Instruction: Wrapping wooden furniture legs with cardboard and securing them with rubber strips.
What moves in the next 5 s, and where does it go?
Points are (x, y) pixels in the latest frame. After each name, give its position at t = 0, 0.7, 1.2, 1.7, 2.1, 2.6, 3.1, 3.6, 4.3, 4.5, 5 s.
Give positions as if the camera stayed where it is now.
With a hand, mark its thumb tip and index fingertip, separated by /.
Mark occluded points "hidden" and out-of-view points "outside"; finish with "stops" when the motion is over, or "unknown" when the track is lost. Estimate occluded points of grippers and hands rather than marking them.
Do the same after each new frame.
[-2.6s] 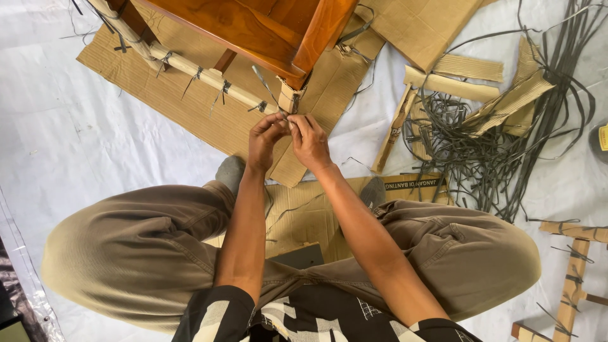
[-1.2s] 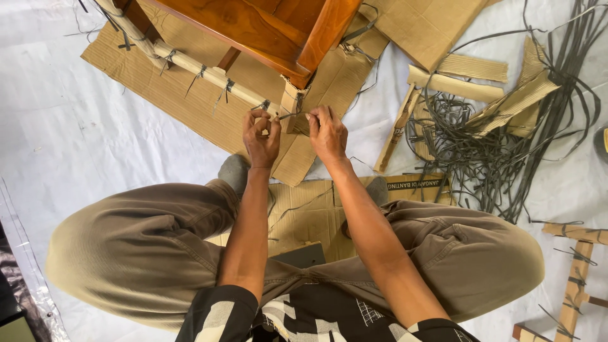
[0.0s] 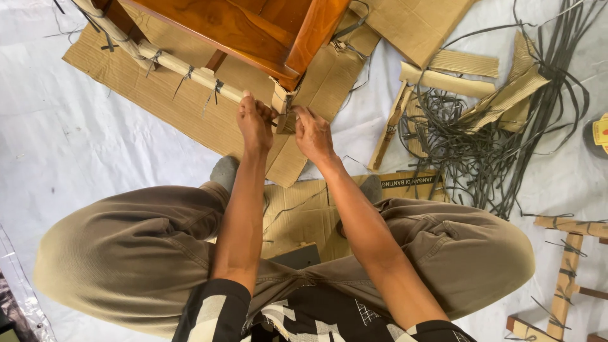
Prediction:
left hand: (245, 90)/(254, 105) (238, 92)/(247, 106) (258, 104)/(261, 118) (245, 98)/(260, 112) (278, 112)/(274, 115) (280, 116)/(279, 118) (280, 118)/(279, 119) (279, 119)/(278, 118) (277, 107)/(277, 109) (278, 107)/(279, 109) (293, 115)/(290, 114)
right hand: (300, 118)/(290, 110) (293, 124)/(289, 117) (283, 125)/(280, 117) (278, 123)/(278, 121) (281, 123)/(280, 122) (282, 124)/(281, 124) (281, 124)/(281, 119) (284, 126)/(281, 120) (286, 127)/(285, 125) stops

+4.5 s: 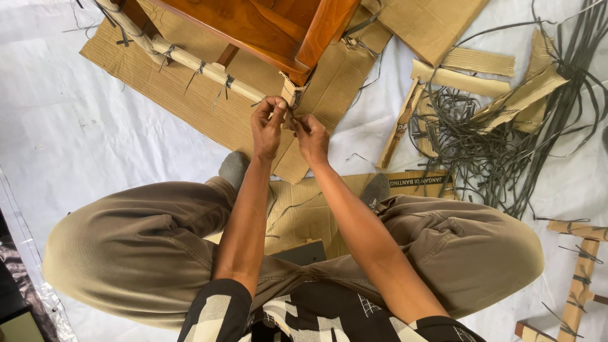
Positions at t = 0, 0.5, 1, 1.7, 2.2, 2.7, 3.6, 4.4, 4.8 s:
black rubber strip: (290, 114) (294, 115) (298, 125) (289, 104) stops
black rubber strip: hidden hidden hidden (444, 153) (436, 154) (400, 116) (322, 129) (303, 117) (294, 112)
left hand: (286, 103)/(287, 105) (301, 110)/(298, 110) (290, 119)/(293, 125) (354, 161)/(352, 165) (353, 160)/(352, 164) (346, 144)/(344, 141) (304, 149)/(306, 149) (277, 100)/(289, 79) (274, 108)/(272, 110)
right hand: (291, 121)/(291, 122) (292, 123)/(292, 123) (320, 135)/(320, 133) (419, 154)/(431, 149) (415, 157)/(424, 155) (366, 140)/(365, 132) (327, 114)/(322, 117) (307, 95)/(307, 97) (308, 105)/(309, 103)

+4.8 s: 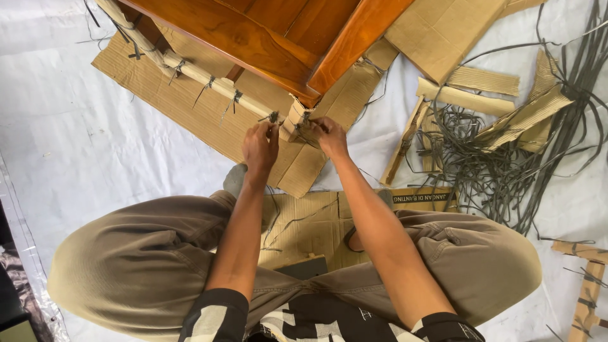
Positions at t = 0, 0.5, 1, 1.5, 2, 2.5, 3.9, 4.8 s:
black rubber strip: (296, 131) (292, 144) (294, 150) (291, 157) (290, 149) (289, 149) (287, 140) (287, 143)
left hand: (277, 127)/(275, 129) (285, 138)/(287, 138) (290, 139)/(288, 142) (296, 142)/(292, 143) (295, 143)/(291, 144) (289, 151)/(288, 146) (286, 146)/(285, 142) (282, 139)/(283, 136)
right hand: (310, 124)/(311, 122) (299, 145)/(298, 143) (295, 154)/(293, 153) (293, 161)/(290, 160) (297, 152)/(295, 146) (295, 146)/(287, 140) (295, 144)/(290, 141) (288, 153)/(290, 149)

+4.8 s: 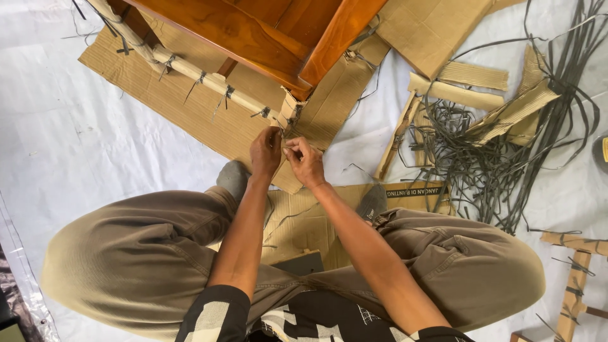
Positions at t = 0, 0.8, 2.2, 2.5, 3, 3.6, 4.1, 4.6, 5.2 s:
left hand: (279, 135)/(279, 132) (269, 124)/(269, 127) (290, 145)/(290, 139) (290, 149)/(285, 140) (284, 144)/(283, 144) (286, 133)/(286, 134) (286, 132)/(286, 134) (287, 140)/(284, 133) (278, 134)/(280, 130)
right hand: (285, 149)/(287, 145) (312, 132)/(310, 129) (292, 136)/(295, 136) (288, 139)/(290, 136) (296, 143)/(294, 146) (294, 139)/(292, 140) (293, 138)/(289, 134) (295, 141)/(287, 136) (297, 140)/(295, 134)

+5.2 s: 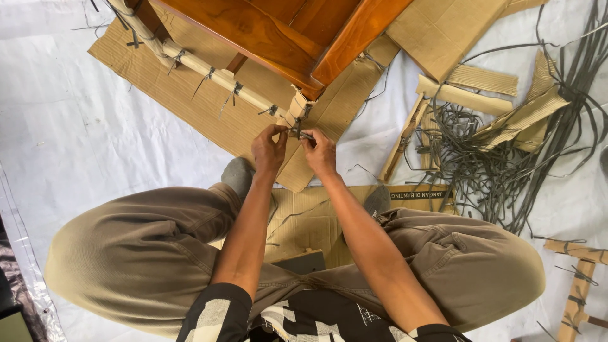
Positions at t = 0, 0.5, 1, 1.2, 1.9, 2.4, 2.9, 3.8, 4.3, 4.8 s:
black rubber strip: hidden hidden hidden hidden (416, 152) (410, 151) (413, 162) (307, 151) (319, 126) (292, 145)
left hand: (285, 133)/(286, 130) (283, 126)/(284, 124) (290, 132)/(290, 127) (292, 134)/(288, 126) (344, 177)/(345, 174) (346, 177)/(348, 174) (344, 175)/(347, 172) (298, 149)/(294, 149) (285, 147)/(275, 124) (283, 152)/(280, 131)
right hand: (303, 140)/(301, 134) (304, 145)/(306, 144) (306, 150)/(308, 147) (313, 151)/(313, 146) (406, 161)/(408, 158) (402, 163)/(404, 154) (400, 162)/(402, 154) (313, 156)/(316, 153) (330, 134)/(329, 137) (301, 134)/(297, 130)

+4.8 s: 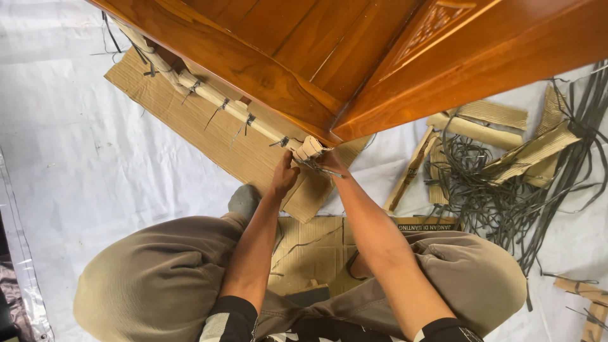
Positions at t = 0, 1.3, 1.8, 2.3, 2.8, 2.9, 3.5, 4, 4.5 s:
black rubber strip: (306, 167) (301, 164) (299, 175) (299, 180) (297, 184) (299, 185) (299, 168) (297, 172) (301, 166)
left hand: (297, 173)/(294, 152) (292, 159)/(292, 159) (299, 166)/(297, 167) (303, 170)/(299, 170) (305, 176)/(302, 171) (303, 178)/(301, 171) (294, 165)/(295, 168) (287, 157)/(296, 161) (299, 172)/(300, 162)
right hand: (316, 157)/(312, 153) (309, 173)/(307, 165) (302, 182)/(303, 183) (302, 187)/(301, 184) (300, 168)/(300, 167) (301, 168)/(301, 167) (302, 170)/(300, 167) (303, 166)/(303, 166) (307, 170)/(304, 166)

